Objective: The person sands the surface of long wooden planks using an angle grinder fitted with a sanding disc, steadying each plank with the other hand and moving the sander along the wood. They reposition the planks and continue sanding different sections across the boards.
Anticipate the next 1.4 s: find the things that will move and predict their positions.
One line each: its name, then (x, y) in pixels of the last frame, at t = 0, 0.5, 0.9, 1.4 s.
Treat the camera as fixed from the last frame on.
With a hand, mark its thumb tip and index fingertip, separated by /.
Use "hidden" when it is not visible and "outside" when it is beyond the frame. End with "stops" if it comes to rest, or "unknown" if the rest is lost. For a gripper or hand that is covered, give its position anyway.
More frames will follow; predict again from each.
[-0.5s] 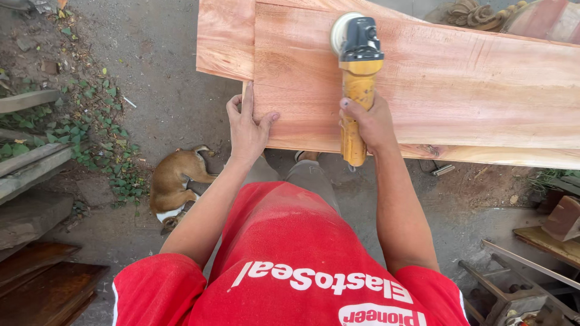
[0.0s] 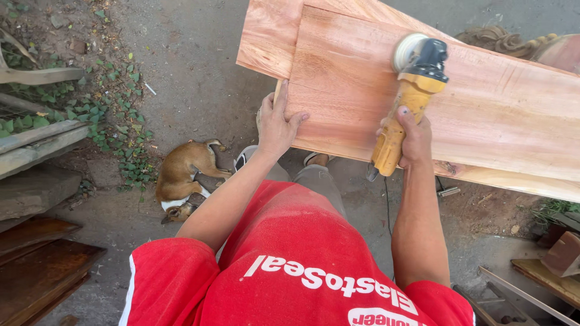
yellow angle grinder with sanding disc: (410, 101) (353, 73) (423, 96) (410, 102)
left hand: (307, 117)/(283, 81) (309, 117)/(285, 80) (304, 118)/(282, 81) (323, 85)/(305, 44)
right hand: (401, 109)/(396, 110) (340, 89)/(343, 84) (411, 106)/(409, 107) (394, 109)/(393, 110)

